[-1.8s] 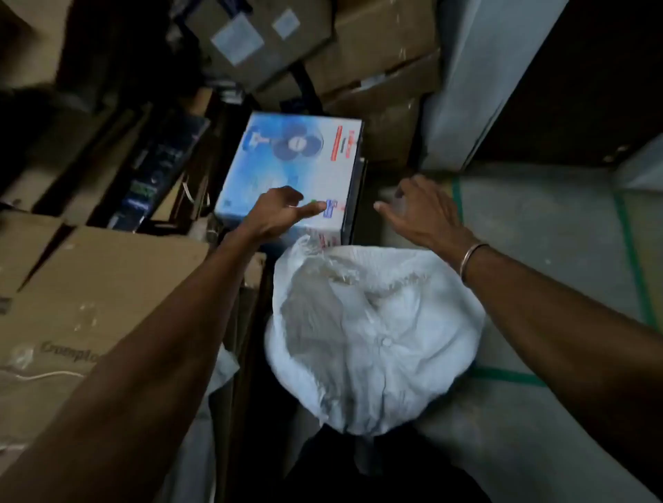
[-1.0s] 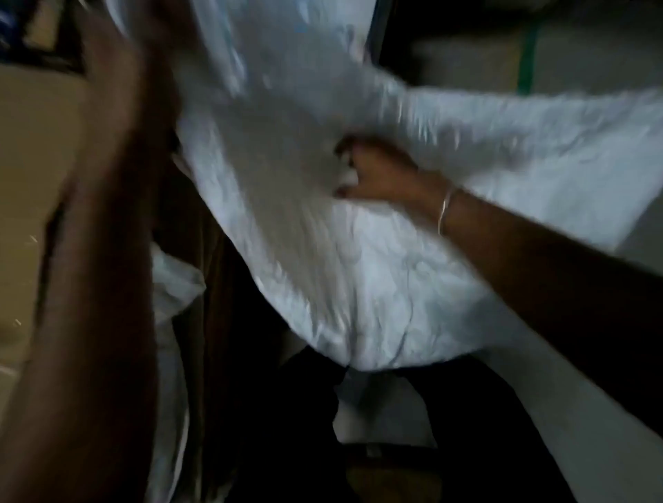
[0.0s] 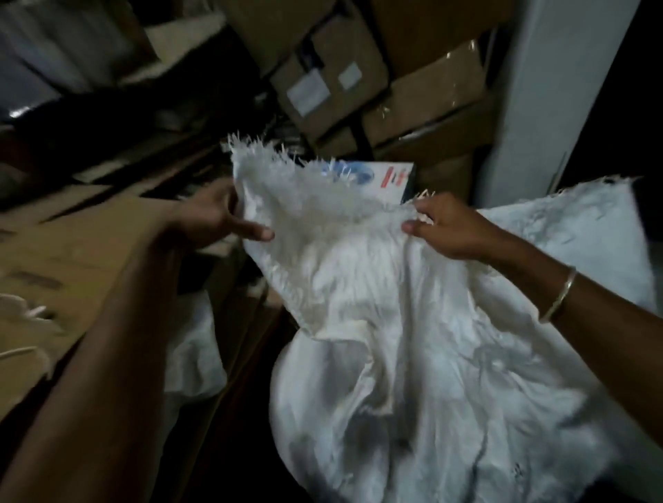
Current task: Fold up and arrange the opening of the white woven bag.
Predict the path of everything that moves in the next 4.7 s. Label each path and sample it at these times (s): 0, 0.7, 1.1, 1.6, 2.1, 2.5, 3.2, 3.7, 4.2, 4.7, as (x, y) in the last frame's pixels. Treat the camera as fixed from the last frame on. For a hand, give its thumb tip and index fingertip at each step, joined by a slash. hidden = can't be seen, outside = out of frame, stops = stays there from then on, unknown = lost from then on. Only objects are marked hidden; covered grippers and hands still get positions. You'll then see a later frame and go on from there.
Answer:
white woven bag: (435, 347) (415, 357) (411, 345) (420, 340) (430, 342) (430, 341) (433, 346) (428, 346) (434, 344) (430, 339)
left hand: (278, 232)/(280, 198) (284, 179)/(283, 195) (295, 170)/(313, 180) (345, 202)/(319, 167) (349, 187)/(349, 185) (354, 185)/(357, 193) (364, 220)/(364, 212) (403, 225)/(380, 206) (375, 209)/(375, 201) (394, 237)/(367, 210)
right hand: (401, 224)/(403, 221) (392, 206)/(382, 206) (343, 221)/(366, 166) (362, 194)/(367, 190) (358, 207)/(375, 180) (389, 199)/(385, 196) (398, 221)/(409, 219) (375, 204)/(382, 199) (388, 239)/(402, 235) (435, 221)/(442, 206)

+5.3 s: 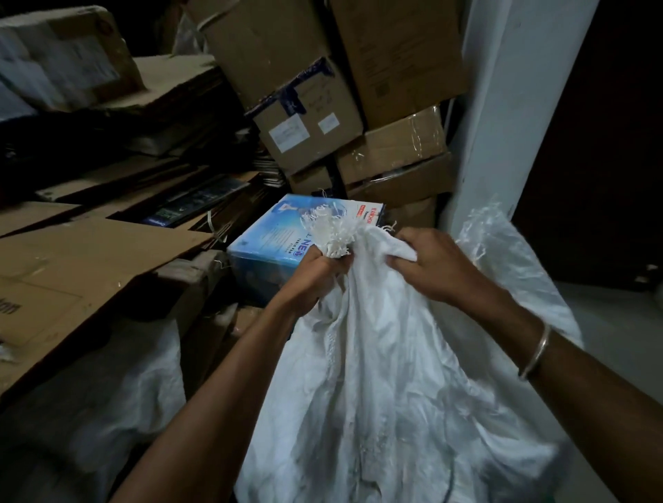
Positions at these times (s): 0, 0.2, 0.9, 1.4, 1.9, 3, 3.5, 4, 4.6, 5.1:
white woven bag: (399, 373) (399, 379) (405, 378) (404, 397) (404, 396) (403, 395) (398, 395) (394, 384) (400, 381) (394, 375)
left hand: (357, 261)/(354, 242) (374, 258)/(373, 249) (379, 251)/(367, 241) (395, 253)/(381, 247) (382, 232)/(375, 238) (396, 246)/(385, 238) (386, 253)/(371, 242) (371, 257)/(360, 241) (378, 255)/(366, 239) (342, 239)/(333, 232)
right hand: (387, 255)/(393, 254) (373, 261)/(369, 267) (400, 271)/(410, 262) (375, 274)/(392, 265) (401, 290)/(416, 294) (415, 276)/(432, 278) (414, 309)/(429, 325) (517, 238)/(507, 243) (409, 291)/(405, 276) (456, 265)/(463, 228)

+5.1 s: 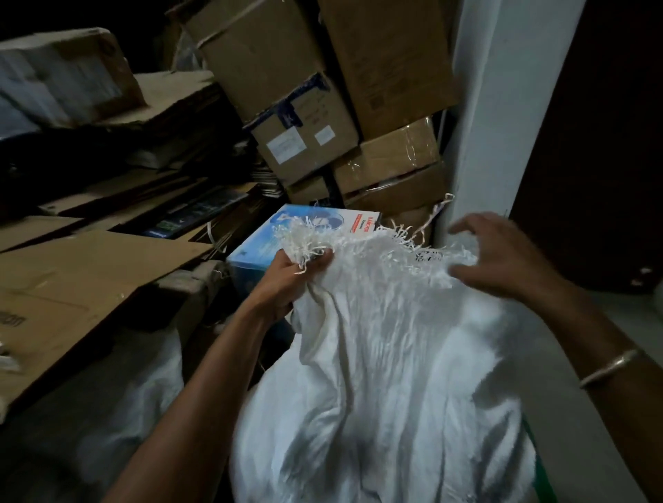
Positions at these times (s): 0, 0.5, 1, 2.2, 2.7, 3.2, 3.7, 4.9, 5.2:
white woven bag: (388, 379) (373, 366) (364, 355) (376, 370) (384, 359) (391, 365) (386, 370) (409, 373) (403, 377)
left hand: (336, 247)/(327, 241) (278, 243)/(278, 243) (257, 221)/(258, 219) (327, 259)/(315, 256) (307, 250)/(318, 248) (365, 273)/(362, 248) (343, 261)/(336, 251) (368, 257)/(369, 251) (385, 291)/(386, 258)
right hand: (446, 271)/(452, 235) (437, 288)/(442, 262) (310, 253)/(320, 210) (308, 235)/(327, 243) (359, 257)/(356, 250) (345, 254)/(346, 244) (387, 296)/(387, 274) (369, 266)/(369, 260) (364, 267)/(384, 246)

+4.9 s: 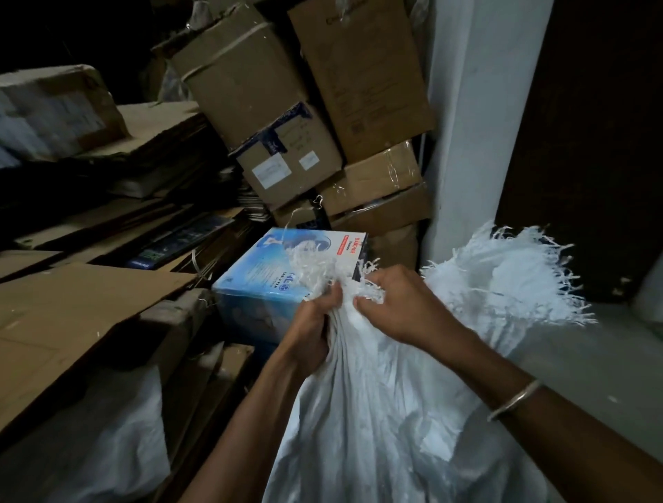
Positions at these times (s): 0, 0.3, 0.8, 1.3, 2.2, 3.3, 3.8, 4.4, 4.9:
white woven bag: (399, 404) (393, 409) (393, 407) (385, 422) (382, 432) (386, 451) (375, 448) (361, 458) (356, 451)
left hand: (352, 285)/(354, 278) (371, 319)/(370, 285) (365, 295)/(363, 284) (372, 308)/(373, 290) (388, 308)/(385, 291) (395, 326)/(397, 310) (371, 311)/(376, 295) (395, 326)/(400, 316) (386, 440)/(369, 367)
right hand: (354, 294)/(354, 287) (349, 296)/(367, 273) (396, 302)/(432, 306) (380, 319)/(407, 325) (416, 306)/(429, 307) (412, 301)/(447, 278) (383, 316)/(402, 277) (346, 360)/(354, 332) (343, 362)/(340, 336)

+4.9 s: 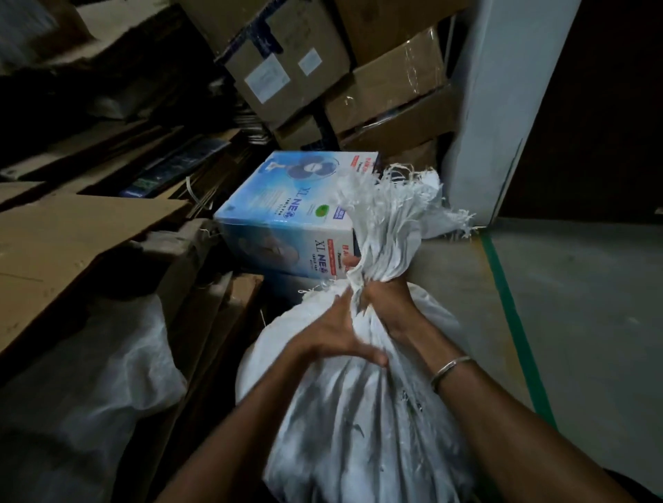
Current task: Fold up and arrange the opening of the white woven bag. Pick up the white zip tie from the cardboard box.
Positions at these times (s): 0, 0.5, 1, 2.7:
left hand: (394, 365)/(377, 293) (390, 315)/(376, 299) (401, 324)/(369, 289) unknown
right hand: (349, 289)/(346, 261) (349, 274)/(361, 265) (353, 264)/(348, 274) unknown

